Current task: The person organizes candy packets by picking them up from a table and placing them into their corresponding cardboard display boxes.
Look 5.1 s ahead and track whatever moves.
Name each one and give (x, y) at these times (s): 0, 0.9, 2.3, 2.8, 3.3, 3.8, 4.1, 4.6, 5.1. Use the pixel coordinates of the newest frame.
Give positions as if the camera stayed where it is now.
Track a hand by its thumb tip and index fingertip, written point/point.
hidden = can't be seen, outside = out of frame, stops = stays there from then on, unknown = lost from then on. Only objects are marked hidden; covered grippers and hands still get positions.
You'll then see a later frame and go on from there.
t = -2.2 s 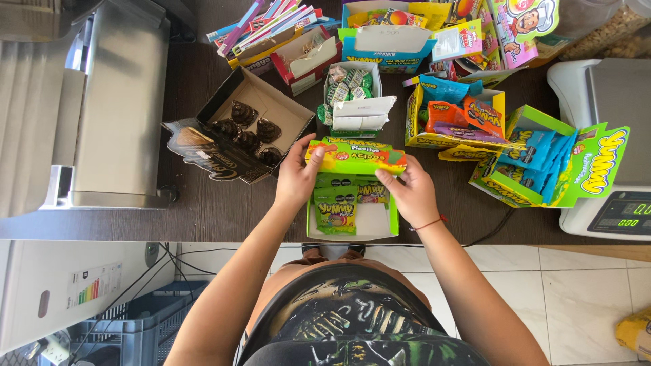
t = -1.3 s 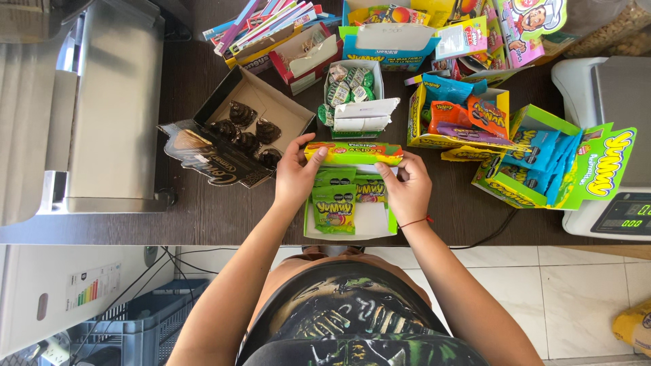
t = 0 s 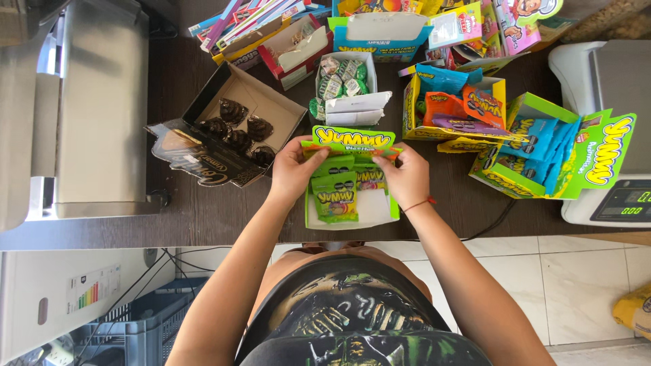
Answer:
green Yummy Piecitos display box: (351, 183) (333, 157) (294, 153) stops
bunch of green Yummy Piecitos packets: (343, 188) (326, 172) (380, 180) (378, 167) (384, 164) (382, 166) (384, 165) (387, 164) (394, 166)
left hand: (327, 153)/(321, 138) (297, 194)/(304, 167) (314, 205)/(324, 189) (375, 212)/(377, 194) (383, 221)/(398, 196) (382, 222)/(394, 196) (388, 221)/(399, 191) (388, 217)/(403, 188) (385, 209)/(398, 184)
right hand: (372, 158)/(380, 155) (332, 156)/(335, 145) (394, 203)/(421, 170) (428, 157)/(438, 141) (432, 167)/(439, 147) (422, 173)/(430, 153) (418, 179)/(421, 151) (425, 174)/(414, 153) (482, 182)/(467, 155)

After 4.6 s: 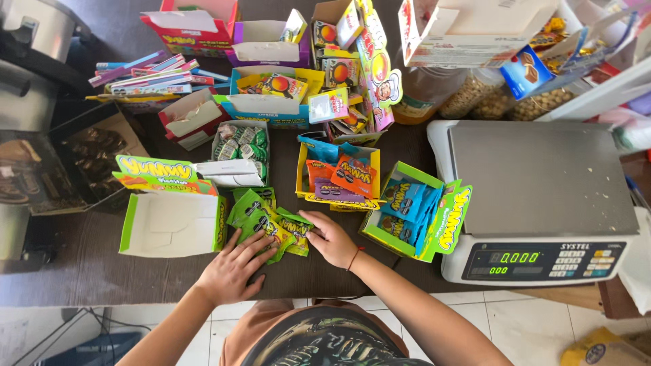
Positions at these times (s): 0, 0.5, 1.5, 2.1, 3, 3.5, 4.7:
green Yummy Piecitos display box: (173, 211) (173, 211) (173, 211) (173, 211) (159, 177) (552, 122) (455, 158)
bunch of green Yummy Piecitos packets: (270, 224) (268, 227) (257, 219) stops
bunch of blue, orange and purple packets: (338, 171) (338, 171) (324, 166) (331, 163) (338, 159) (325, 167) (192, 236)
left hand: (265, 276)/(277, 249) (256, 269)/(264, 246) (308, 209)/(298, 158) (310, 208)/(289, 167) (220, 246)/(219, 243) (521, 202)/(534, 197) (148, 256)/(123, 237)
right hand: (308, 233)/(299, 213) (329, 247)/(320, 221) (325, 191)/(332, 141) (337, 168)/(343, 156) (344, 168)/(354, 149) (348, 168)/(346, 160) (187, 234)/(189, 207)

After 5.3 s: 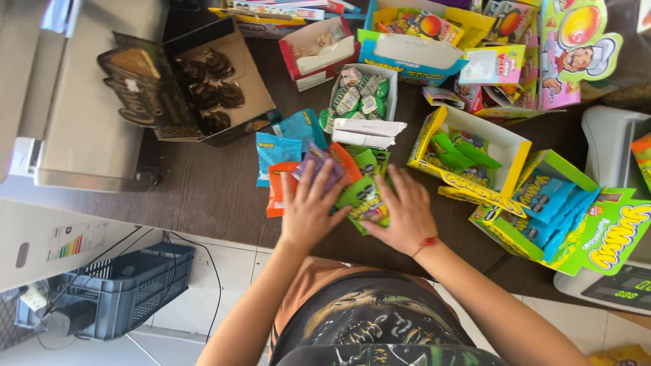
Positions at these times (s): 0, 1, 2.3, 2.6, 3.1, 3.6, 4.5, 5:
bunch of green Yummy Piecitos packets: (366, 193) (331, 187) stops
bunch of blue, orange and purple packets: (300, 165) (261, 168) stops
green Mentitas box of mints: (362, 104) (362, 104) (356, 116) (356, 136) (248, 48) (247, 44) (230, 41) (230, 41)
bunch of green gummy packets: (463, 155) (463, 155) (463, 155) (463, 155) (463, 155) (463, 155) (463, 155) (479, 167)
left hand: (351, 205)/(347, 178) (220, 159)/(180, 145) (327, 124)/(318, 118) (343, 148)/(319, 134) (211, 61)/(190, 64) (166, 5)/(204, 20) (263, 132)/(244, 93) (456, 180)/(495, 150)
right hand: (361, 223)/(375, 174) (378, 196)/(384, 164) (387, 151)/(388, 142) (388, 160)/(385, 142) (302, 56)/(296, 52) (268, 62)/(271, 52) (436, 187)/(434, 163) (474, 218)/(473, 190)

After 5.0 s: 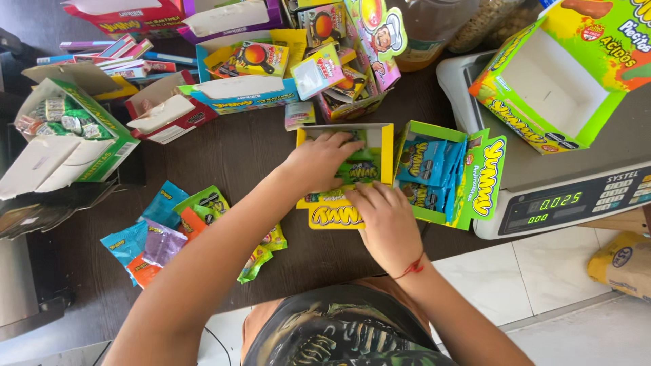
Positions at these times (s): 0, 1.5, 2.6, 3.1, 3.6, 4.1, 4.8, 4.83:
yellow Yummy Ositos display box: (346, 173) (320, 176) (390, 213) outside (613, 81) (612, 98) stops
bunch of green gummy packets: (356, 163) (175, 189) (127, 228) stops
left hand: (340, 184)/(361, 143) (163, 180)/(128, 193) (361, 197)/(325, 157) (625, 97)/(528, 33) (581, 58)/(536, 59) (426, 212)/(451, 153) (426, 188)/(445, 158) (427, 186)/(444, 158)
right hand: (363, 215)/(348, 191) (360, 213)/(336, 192) (518, 187)/(458, 147) outside outside (465, 202)/(509, 151) (490, 204)/(516, 160) (491, 205)/(518, 161)

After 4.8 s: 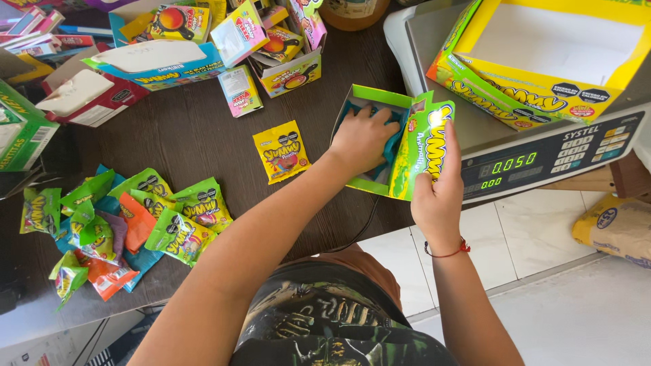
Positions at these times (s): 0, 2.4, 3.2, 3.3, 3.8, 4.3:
green Yummy Animalitos display box: (392, 144) (497, 37) stops
bunch of blue Yummy packets: (378, 137) (87, 210) stops
yellow Yummy candy packet: (282, 151) (250, 169) (119, 206) (121, 206) (136, 214) (136, 214)
blue Yummy Pececitos display box: (158, 49) (158, 49) (158, 49) (158, 49) (158, 49) (174, 88)
left hand: (380, 157)/(396, 126) (264, 194)/(267, 177) (158, 232)/(142, 213) (163, 227)/(139, 205) (171, 161)/(157, 150) (72, 89)/(140, 96)
right hand: (429, 173)/(452, 124) (543, 34)/outside (251, 184)/(237, 162) (256, 188)/(243, 170) (159, 88)/(128, 29) (175, 81)/(162, 86)

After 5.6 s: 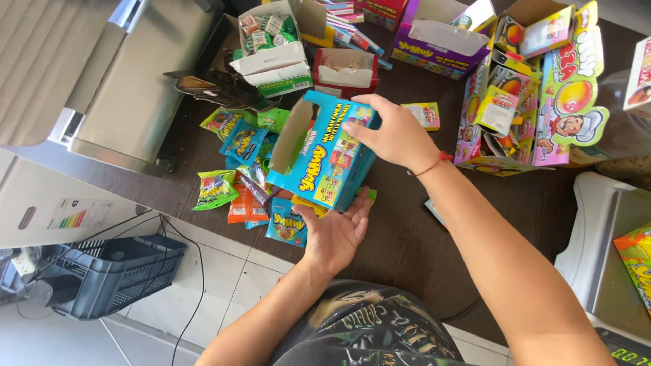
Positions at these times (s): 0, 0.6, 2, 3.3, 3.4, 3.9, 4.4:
blue Yummy Pececitos display box: (323, 150) (332, 141) (464, 218) (587, 234) stops
small jelly pizza candy pack: (433, 210) (433, 210) (433, 210) (433, 210) (439, 205) (417, 182) (417, 182)
left hand: (287, 208)/(355, 190) (309, 193)/(386, 183) (425, 212)/(420, 192) (435, 251)/(451, 219) (444, 251)/(467, 228) (409, 228)/(417, 201) (413, 185)/(417, 150)
right hand: (346, 126)/(352, 101) (345, 107)/(355, 78) (458, 245)/(528, 226) (527, 296)/(574, 298) (500, 282)/(575, 285) (542, 286)/(542, 278) (459, 144)/(484, 101)

